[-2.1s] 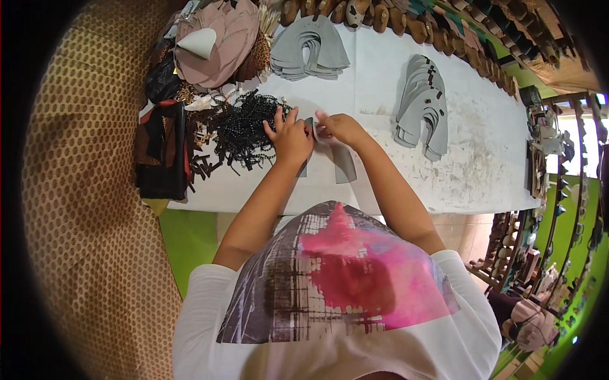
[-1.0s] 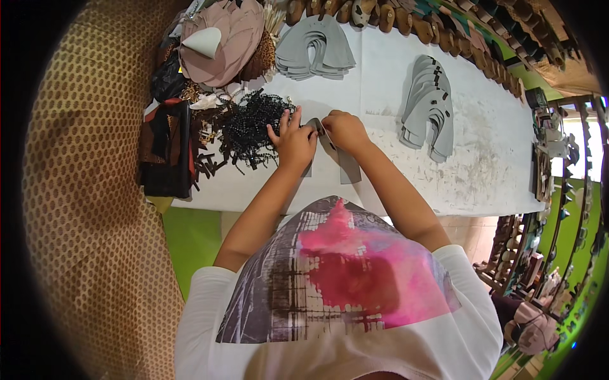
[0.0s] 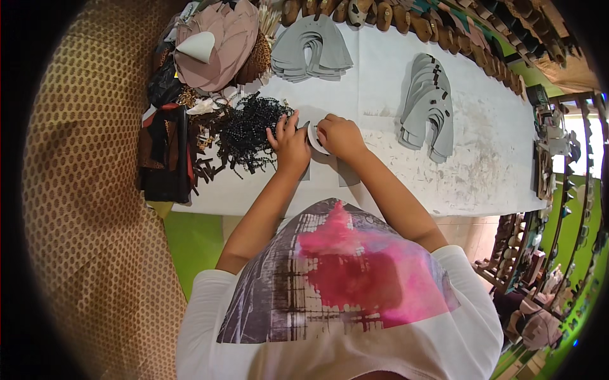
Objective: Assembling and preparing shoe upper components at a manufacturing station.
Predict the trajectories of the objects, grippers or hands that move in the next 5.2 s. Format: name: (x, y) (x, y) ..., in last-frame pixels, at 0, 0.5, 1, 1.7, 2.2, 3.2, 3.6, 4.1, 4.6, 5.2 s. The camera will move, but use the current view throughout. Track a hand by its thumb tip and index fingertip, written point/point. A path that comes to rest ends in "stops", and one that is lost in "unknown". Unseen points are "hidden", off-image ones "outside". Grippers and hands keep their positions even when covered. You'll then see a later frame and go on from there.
gray U-shaped shoe upper: (316, 139) (323, 126) (323, 126) (324, 127) (329, 139) (324, 131) (328, 131) (324, 127) (328, 129) (326, 133)
left hand: (304, 139)/(306, 130) (311, 135)/(308, 134) (312, 134)/(309, 134) (314, 134)/(308, 134) (313, 135)/(307, 134) (317, 139)/(303, 128) (321, 148)/(314, 133) (317, 153)/(314, 132) stops
right hand: (320, 132)/(324, 131) (321, 134)/(329, 135) (323, 134)/(329, 129) (323, 134)/(333, 132) (323, 119)/(328, 131) (328, 123)/(329, 124) (330, 113)/(335, 117) (327, 138)/(323, 133) (339, 119)/(342, 112) (329, 130)/(322, 128)

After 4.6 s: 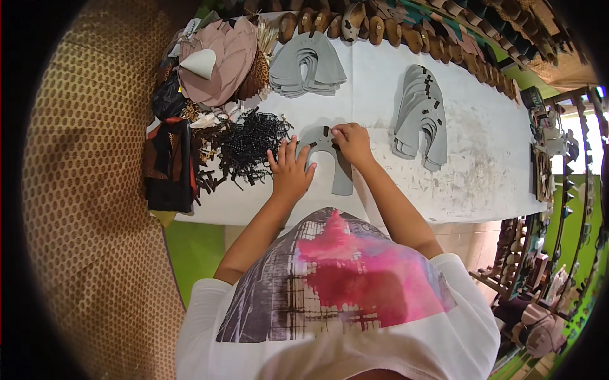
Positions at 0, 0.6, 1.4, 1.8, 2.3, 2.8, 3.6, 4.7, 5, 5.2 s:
gray U-shaped shoe upper: (324, 142) (322, 147) (322, 144) (320, 141) (324, 144) (325, 143) (321, 148) (404, 167) (418, 150) (427, 125)
small dark brown tab: (313, 144) (313, 145) (313, 145) (315, 145) (313, 145) (312, 144) (309, 148) (392, 161) (410, 146) (421, 122)
left hand: (312, 166)/(307, 145) (314, 166)/(311, 147) (313, 164)/(308, 146) (314, 165)/(313, 149) (308, 156)/(303, 141) (310, 145)/(300, 139) (300, 150)/(293, 152) (384, 163)/(375, 167) (399, 152)/(391, 157) (406, 128)/(398, 126)
right hand: (334, 132)/(338, 125) (325, 144)/(318, 142) (322, 130)/(326, 135) (318, 147)/(326, 142) (336, 152)/(338, 139) (337, 148)/(344, 138) (342, 157)/(344, 155) (408, 175)/(401, 167) (427, 162)/(421, 152) (435, 142)/(432, 133)

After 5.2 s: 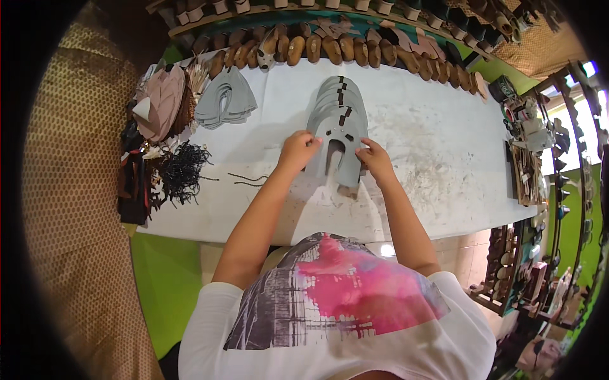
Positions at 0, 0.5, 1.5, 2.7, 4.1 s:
gray U-shaped shoe upper: (225, 81) (225, 81) (225, 81) (232, 82) (235, 163)
thin black cords: (247, 180) (258, 178) (190, 181) hidden hidden
left hand: (318, 142)/(314, 142) (263, 182)/(260, 176) (177, 181)/(173, 177) (209, 110)/(209, 107) (234, 195)/(232, 176)
right hand: (355, 153)/(357, 144) (332, 165)/(332, 153) (213, 188)/(213, 182) (250, 108)/(251, 106) (254, 190)/(260, 180)

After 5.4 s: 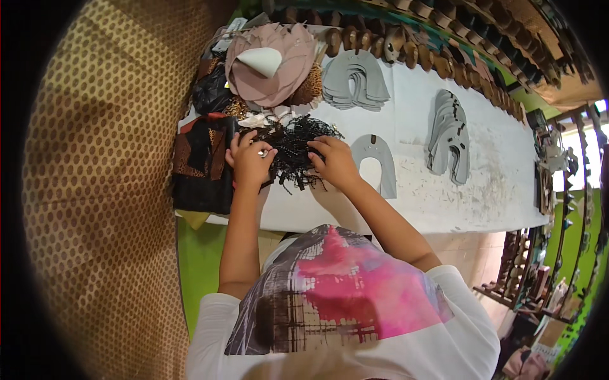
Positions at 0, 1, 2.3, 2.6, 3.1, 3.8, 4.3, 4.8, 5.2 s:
small dark brown tab: (265, 152) (374, 166) hidden hidden hidden (378, 159) stops
left hand: (275, 153)/(269, 151) (370, 165)/(368, 160) (368, 156)/(358, 149) (379, 167)/(369, 163) (370, 158)/(369, 155) (367, 153)/(363, 154) (364, 151)/(359, 151) (373, 150)/(359, 133) (365, 146)/(356, 143)
right hand: (311, 156)/(310, 145) (375, 171)/(374, 170) (376, 167)/(375, 161) (379, 177)/(380, 173) (380, 178)/(380, 173) (380, 174)/(382, 164) (380, 174)/(380, 161) stops

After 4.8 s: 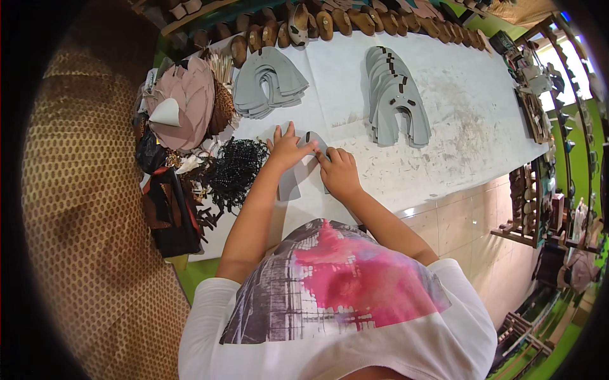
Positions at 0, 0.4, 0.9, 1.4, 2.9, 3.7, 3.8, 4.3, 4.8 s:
left hand: (311, 142)/(296, 129) (302, 142)/(294, 140) (304, 152)/(305, 147) (309, 147)/(307, 148) (293, 147)/(286, 134) (306, 152)/(297, 144) (303, 150)/(297, 144) (307, 145)/(302, 149) (303, 142)/(297, 143)

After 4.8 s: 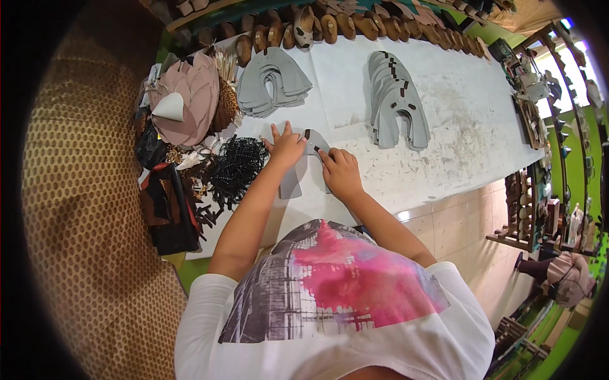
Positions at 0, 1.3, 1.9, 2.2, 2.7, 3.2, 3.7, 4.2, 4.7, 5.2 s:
left hand: (306, 142)/(299, 143) (306, 159)/(311, 147) (307, 157)/(306, 153) (315, 156)/(311, 158) (303, 144)/(305, 141) (304, 145)/(302, 146) (310, 143)/(301, 143) (300, 136)/(285, 139) (288, 166)/(278, 161) (263, 176)/(258, 168)
right hand: (326, 166)/(322, 152) (320, 169)/(319, 150) (321, 168)/(324, 151) (321, 169)/(324, 153) (321, 168)/(322, 150) (320, 168)/(320, 149) (319, 168)/(319, 149) (319, 168)/(323, 148) (322, 166)/(327, 148) (300, 167)/(297, 156)

